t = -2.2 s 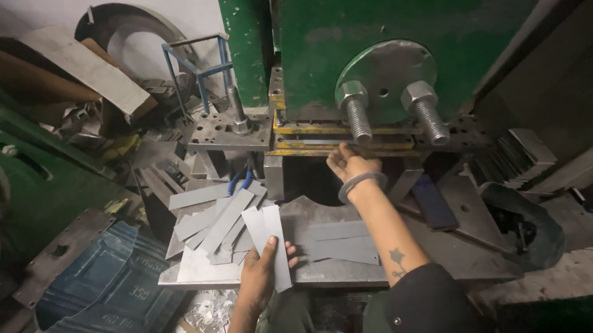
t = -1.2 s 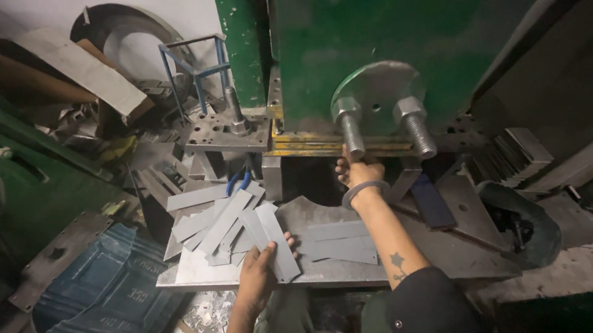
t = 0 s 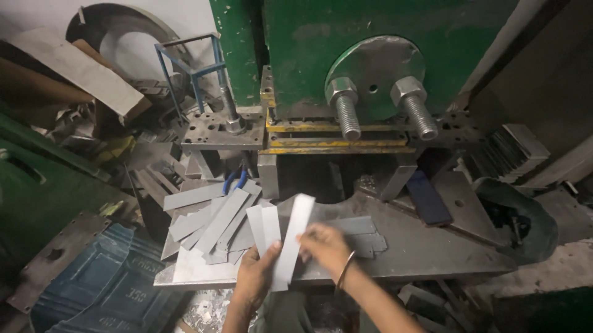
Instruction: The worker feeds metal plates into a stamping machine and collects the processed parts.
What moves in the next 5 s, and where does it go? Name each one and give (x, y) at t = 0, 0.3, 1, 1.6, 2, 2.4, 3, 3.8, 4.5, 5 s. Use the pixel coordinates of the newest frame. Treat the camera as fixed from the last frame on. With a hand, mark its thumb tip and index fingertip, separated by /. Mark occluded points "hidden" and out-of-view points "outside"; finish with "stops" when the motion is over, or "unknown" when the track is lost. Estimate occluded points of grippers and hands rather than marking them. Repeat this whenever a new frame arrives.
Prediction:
grey metal strip: (296, 238) (340, 152) (329, 144) (328, 147) (336, 225) (334, 230) (334, 230) (334, 230) hidden hidden
grey metal strip: (273, 242) (270, 250) (269, 250) (272, 246) (276, 240) (294, 235) (326, 143) (329, 188) (333, 230) (333, 230)
grey metal strip: hidden hidden hidden hidden (255, 239) (263, 250) (260, 249) (280, 277) (286, 268) (327, 176)
left hand: (276, 248)/(279, 246) (269, 245)/(276, 243) (267, 243)/(276, 242) (265, 251)/(267, 252) (269, 245)/(272, 247) (272, 248)/(279, 243) (265, 245)/(275, 240) (259, 254)/(271, 237) (276, 248)/(276, 243) (260, 243)/(273, 238)
right hand: (301, 239)/(302, 237) (343, 160)/(346, 160) (340, 147)/(343, 149) (344, 156)/(344, 152) (339, 229)/(338, 231) (300, 239)/(299, 235) (339, 148)/(340, 149) (346, 153)/(348, 153) (318, 247)/(319, 248) (334, 182)/(334, 178)

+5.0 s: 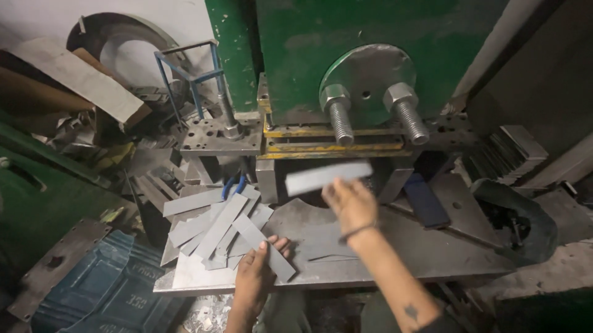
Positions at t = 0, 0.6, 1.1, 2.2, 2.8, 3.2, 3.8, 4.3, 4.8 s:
grey metal strip: (329, 178) (328, 144) (336, 231) stops
grey metal strip: (264, 248) (265, 248) (266, 248) (263, 247) (278, 253) (284, 257) (326, 144) (327, 146) hidden
left hand: (262, 244)/(275, 239) (263, 246)/(277, 241) (263, 245)/(276, 240) (261, 245)/(274, 236) (276, 248)/(279, 239) (274, 247)/(286, 243) (253, 239)/(275, 234) stops
right hand: (336, 183)/(337, 179) (335, 153)/(337, 152) (338, 151)/(342, 149) (342, 147)/(339, 149) (314, 248)/(316, 250) (292, 259)/(292, 257) (338, 148)/(340, 148) (345, 147)/(344, 165) (349, 167)/(345, 162)

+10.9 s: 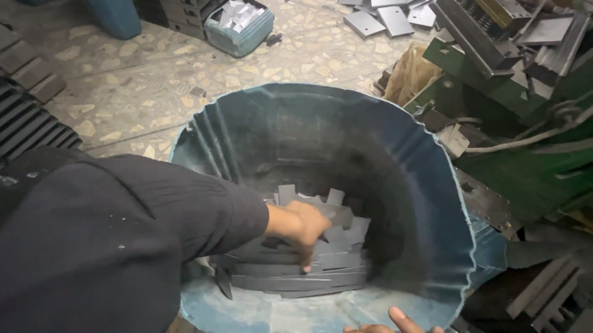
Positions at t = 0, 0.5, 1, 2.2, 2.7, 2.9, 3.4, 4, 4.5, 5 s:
large bundle of grey metal strips: (301, 248) (301, 249) (294, 241) (315, 138) (487, 284) outside outside outside outside outside
left hand: (302, 271)/(313, 238) (300, 274)/(305, 254) (295, 270)/(296, 248) (307, 114)/(301, 105) (461, 261)/(460, 232) outside outside outside outside outside

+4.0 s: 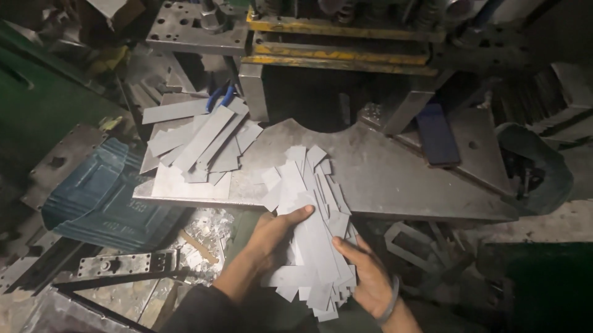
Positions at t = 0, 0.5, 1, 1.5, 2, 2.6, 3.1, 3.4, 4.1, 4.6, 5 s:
large bundle of grey metal strips: (310, 231) (309, 225) (308, 162) (324, 147) (323, 159) (322, 165) (325, 171) (322, 174) (320, 167) stops
left hand: (306, 210)/(302, 220) (309, 200)/(298, 207) (314, 154)/(296, 139) (328, 149)/(319, 145) (318, 158)/(331, 152) (304, 167)/(324, 151) (307, 177)/(329, 152) (322, 166)/(332, 149) (285, 226)/(298, 193) (282, 218)/(289, 191) (300, 210)/(311, 188)
right hand: (337, 244)/(329, 231) (331, 241)/(324, 235) (305, 209)/(306, 203) (363, 174)/(393, 152) (347, 185)/(385, 141) (353, 185)/(362, 131) (356, 188)/(359, 159) (360, 185)/(361, 167) (364, 182)/(366, 166) (362, 182)/(370, 169) (363, 182)/(370, 167)

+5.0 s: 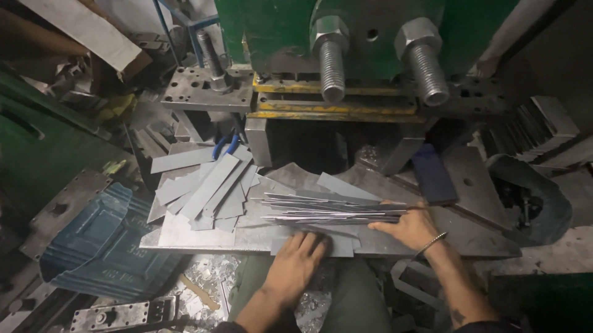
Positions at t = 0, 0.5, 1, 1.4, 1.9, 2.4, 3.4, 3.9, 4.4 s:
left hand: (314, 259)/(323, 236) (303, 224)/(321, 196) (308, 211)/(322, 182) (314, 229)/(320, 187) (323, 244)/(326, 187) (308, 224)/(326, 203) (317, 228)/(328, 200) (338, 247)/(330, 184) (325, 234)/(318, 191)
right hand: (375, 227)/(381, 211) (372, 226)/(379, 208) (369, 232)/(380, 210) (369, 231)/(386, 219) (375, 240)/(380, 187) (372, 234)/(376, 208) (366, 232)/(389, 223) (364, 242)/(384, 210) (363, 230)/(385, 205)

